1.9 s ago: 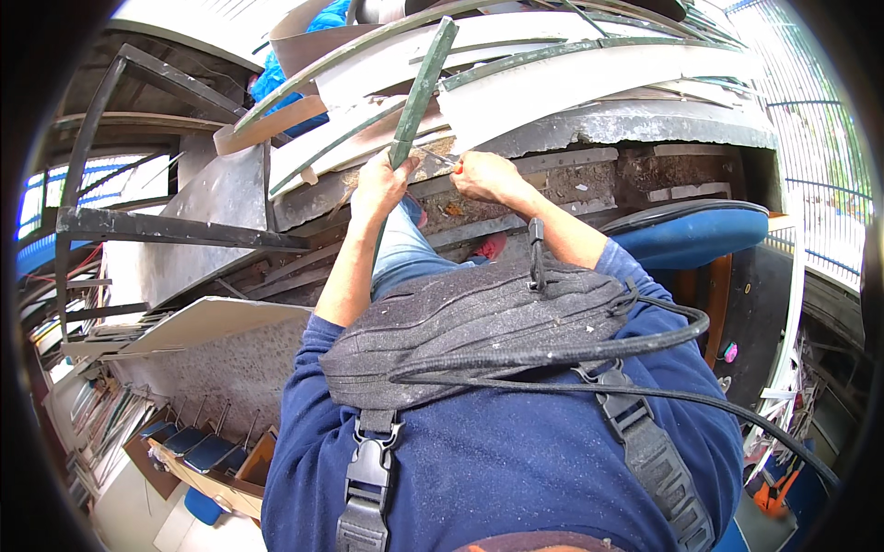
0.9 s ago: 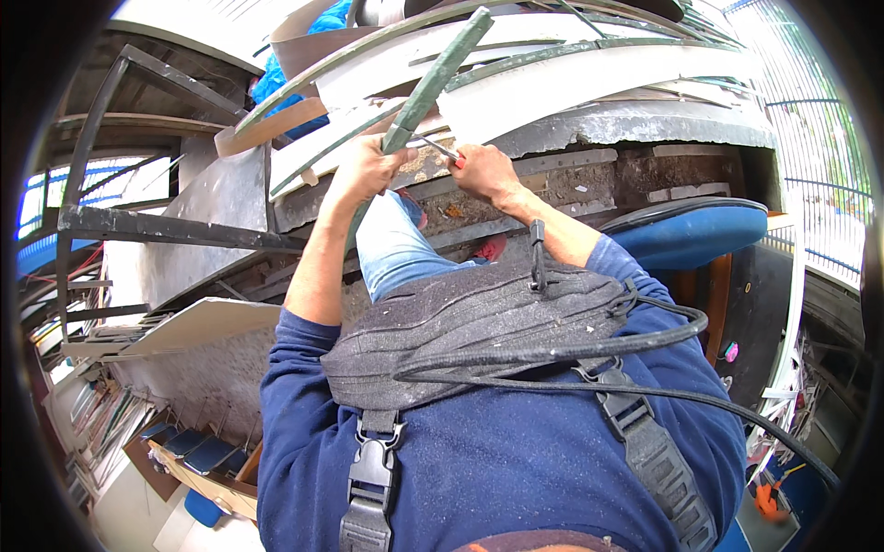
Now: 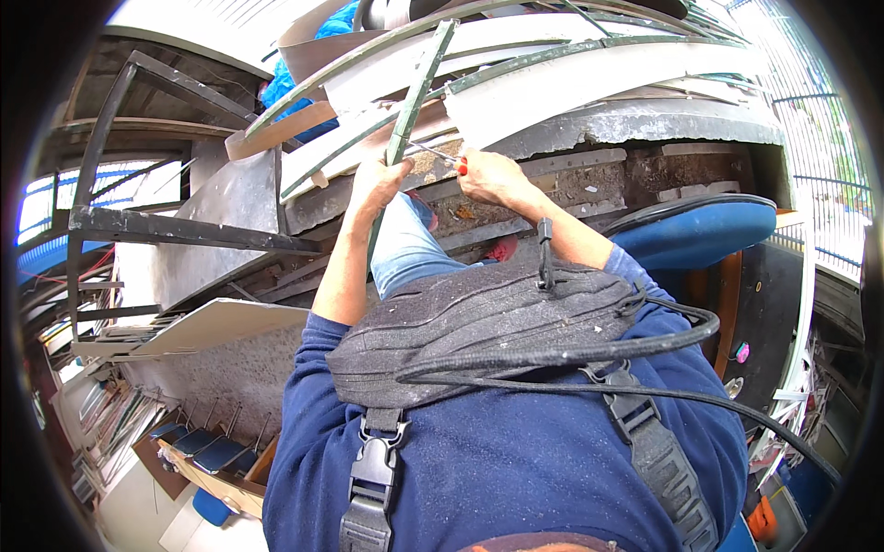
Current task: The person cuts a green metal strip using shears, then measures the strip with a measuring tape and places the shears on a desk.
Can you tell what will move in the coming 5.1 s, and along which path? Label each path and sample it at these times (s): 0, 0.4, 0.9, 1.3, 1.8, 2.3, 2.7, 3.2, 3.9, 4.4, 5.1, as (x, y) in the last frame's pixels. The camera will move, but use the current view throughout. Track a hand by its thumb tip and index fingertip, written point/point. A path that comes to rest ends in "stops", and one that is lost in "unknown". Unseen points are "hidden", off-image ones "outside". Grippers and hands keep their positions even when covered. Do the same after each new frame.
long green metal strip: (395, 155) (394, 148) (398, 175) (403, 148) (411, 144) (410, 141) (404, 137) (406, 135) (407, 133) (401, 138) (403, 144)
red-handled metal shears: (456, 163) (456, 155) (462, 159) (478, 168) (464, 153) (461, 151) (454, 149) (464, 147) (464, 140) (462, 150) (469, 163)
left hand: (409, 164)/(399, 173) (408, 157)/(399, 156) (420, 169)/(416, 172) (406, 151)/(395, 154) (421, 150)/(417, 156) (418, 149)/(406, 144) (411, 147)/(397, 141) (420, 148)/(409, 155) (427, 141)/(412, 141) (423, 147)/(408, 161) (418, 154)/(397, 140)
right hand: (462, 174)/(472, 170) (460, 164)/(471, 159) (468, 167)/(477, 160) (489, 180)/(496, 173) (471, 166)/(481, 161) (465, 158)/(476, 161) (458, 154)/(472, 157) (463, 151)/(470, 155) (470, 145)/(479, 143) (460, 156)/(471, 157) (474, 173)/(481, 171)

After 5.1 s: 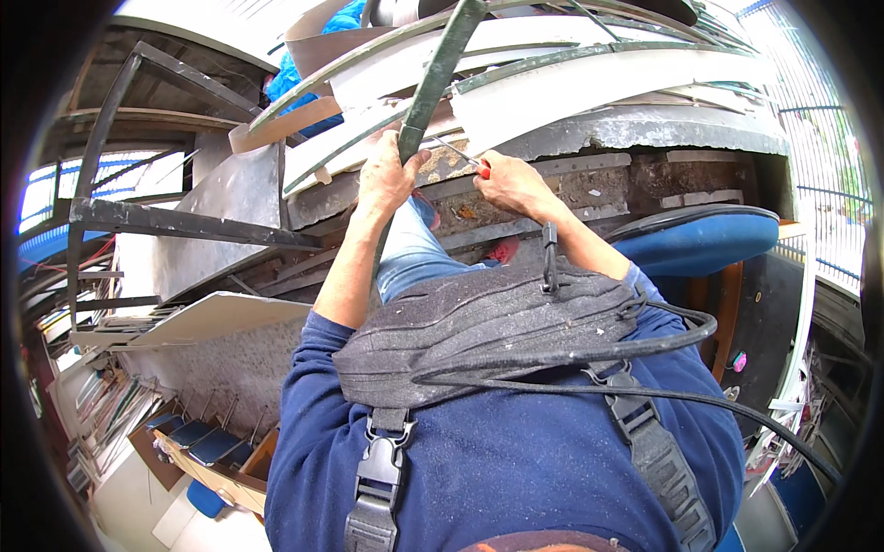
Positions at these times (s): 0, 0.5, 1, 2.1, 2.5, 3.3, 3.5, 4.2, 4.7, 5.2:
long green metal strip: (409, 144) (421, 144) (424, 134) (421, 140) (422, 119) (318, 166) (316, 159) (311, 158) (298, 159) (315, 146)
red-handled metal shears: (475, 164) (475, 163) (481, 150) (481, 160) (471, 136) (504, 98) (460, 116) (422, 102) (497, 84) (475, 130)
short green metal offcut: hidden hidden hidden hidden hidden (405, 122) (434, 87) (435, 82) (520, 65) (568, 87)
left hand: (423, 154)/(403, 139) (428, 150)/(417, 137) (430, 143)/(413, 120) (435, 152)/(417, 140) (430, 130)/(416, 118) (404, 96)/(388, 77) (399, 95)/(385, 79) (399, 92)/(388, 75) (383, 90)/(367, 72) (394, 117)/(378, 84)
right hand: (479, 174)/(486, 173) (481, 174)/(491, 167) (480, 156)/(493, 153) (482, 173)/(490, 167) (473, 141)/(486, 138) (489, 110)/(486, 114) (457, 138)/(453, 137) (410, 112)/(410, 122) (481, 72)/(480, 82) (480, 137)/(487, 134)

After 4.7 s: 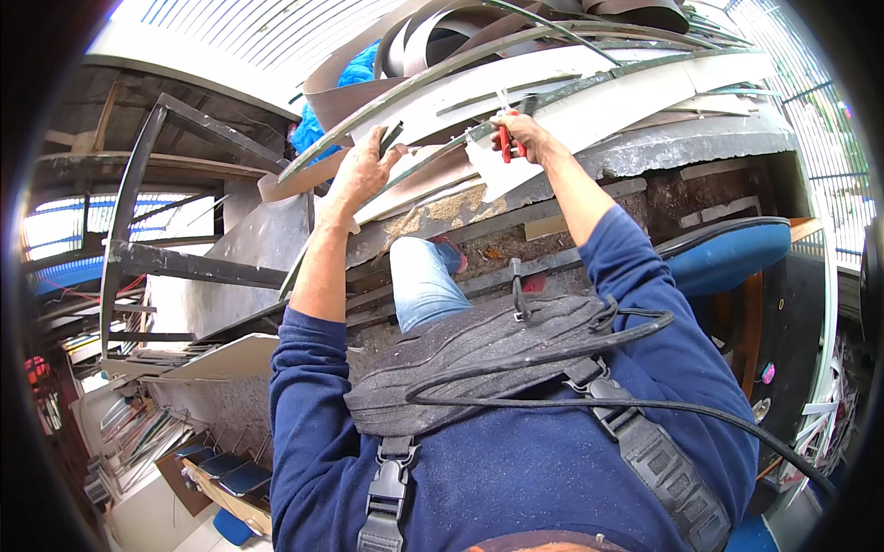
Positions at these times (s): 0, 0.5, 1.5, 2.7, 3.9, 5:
long green metal strip: (329, 214) (343, 204) (336, 195) (338, 186) (413, 241) (345, 186)
red-handled metal shears: (507, 130) (487, 181) (490, 182) (473, 195) (471, 228) (473, 225)
short green metal offcut: (526, 109) (566, 127) stops
left hand: (401, 147)/(385, 130) (413, 174)/(395, 144) (406, 177)/(394, 145) (404, 181)/(392, 152) (444, 196)/(470, 198) (338, 170)/(345, 174)
right hand: (490, 120)/(491, 130) (491, 188)/(498, 183) (498, 196)/(508, 188) (479, 215)/(490, 216) (478, 222)/(464, 202) (475, 238)/(481, 217)

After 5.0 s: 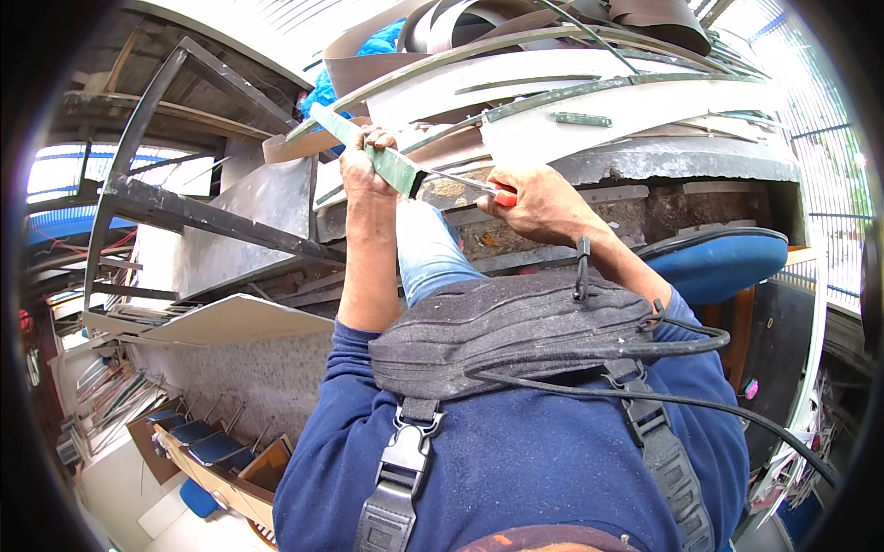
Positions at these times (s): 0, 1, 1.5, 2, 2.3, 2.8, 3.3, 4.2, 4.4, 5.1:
long green metal strip: (359, 142) (272, 144) (305, 145) (287, 144) (295, 130) (301, 123) (310, 135) (312, 141) (316, 137) (294, 143)
red-handled metal shears: (489, 190) (487, 197) (474, 209) (474, 196) (479, 209) (475, 212) (475, 213) (470, 223) (469, 226) (458, 240)
left hand: (355, 126)/(361, 130) (285, 133)/(289, 132) (279, 145)/(296, 129) (285, 136)/(296, 132) (295, 123)/(302, 118) (300, 116)/(310, 107) (288, 138)/(323, 124) (286, 133)/(320, 124) (292, 125)/(328, 108) (276, 139)/(307, 125)
right hand: (491, 203)/(497, 185) (478, 214)/(498, 222) (467, 227)/(476, 251) (465, 212)/(483, 227) (471, 223)/(488, 246) (470, 227)/(476, 252) (467, 234)/(477, 253) (464, 241)/(471, 261) (461, 242)/(471, 267) (452, 256)/(461, 281)

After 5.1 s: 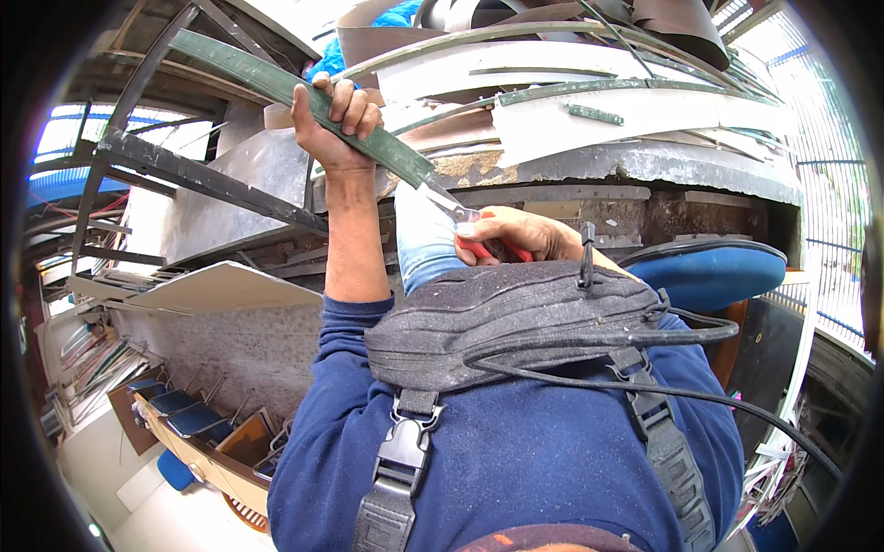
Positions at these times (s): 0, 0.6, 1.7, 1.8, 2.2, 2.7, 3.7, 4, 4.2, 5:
long green metal strip: (307, 99) (315, 108) (352, 128) (370, 121) (373, 119) (359, 116) (373, 118) (364, 121) (359, 122) (364, 109)
red-handled metal shears: (470, 218) (469, 202) (486, 128) (499, 116) (501, 104) (503, 102) (524, 104) (512, 112) (512, 124) (514, 148)
left hand: (287, 93)/(323, 81) (293, 93)/(321, 84) (324, 127)/(353, 111) (338, 117)/(366, 105) (342, 116)/(363, 105) (331, 118)/(347, 101) (350, 102)/(365, 105) (347, 102)/(363, 104) (346, 103)/(359, 105) (347, 93)/(363, 95)
right hand: (463, 234)/(469, 261) (465, 219)/(470, 239) (482, 148)/(488, 134) (492, 133)/(499, 120) (499, 116)/(509, 101) (496, 108)/(510, 98) (524, 115)/(533, 98) (520, 120)/(525, 106) (509, 132)/(520, 133) (501, 164)/(510, 160)

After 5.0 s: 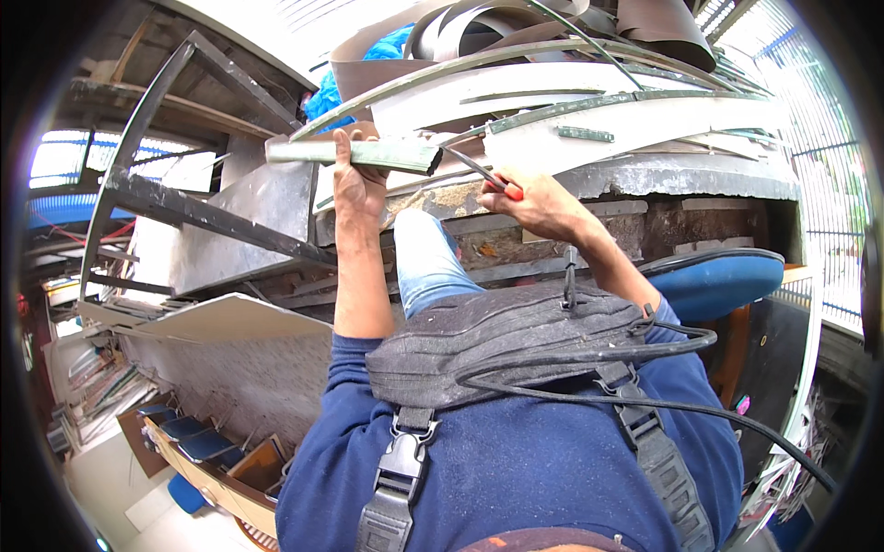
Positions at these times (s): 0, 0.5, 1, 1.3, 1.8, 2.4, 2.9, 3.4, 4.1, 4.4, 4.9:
long green metal strip: (354, 152) (344, 129) (357, 123) (360, 125) (359, 124) (356, 122) (349, 130) (362, 138) (361, 129) stops
red-handled metal shears: (497, 182) (480, 242) (477, 226) (477, 225) (484, 228) (485, 227) (484, 225) (479, 231) (480, 237) (480, 238) (474, 230)
left hand: (337, 137)/(352, 138) (322, 124)/(353, 118) (331, 111)/(366, 114) (336, 110)/(368, 115) (325, 113)/(363, 111) (315, 113)/(357, 107) (318, 114)/(358, 120) (320, 118)/(353, 112) (322, 104)/(352, 102) (322, 100)/(348, 95) (320, 96)/(346, 93)
right hand: (485, 200)/(495, 194) (476, 261)/(483, 265) (469, 243)/(469, 248) (471, 243)/(469, 250) (473, 241)/(482, 257) (469, 237)/(483, 258) (474, 242)/(472, 245) (473, 249)/(473, 251) (469, 250)/(478, 265) (465, 249)/(477, 266) (461, 243)/(469, 261)

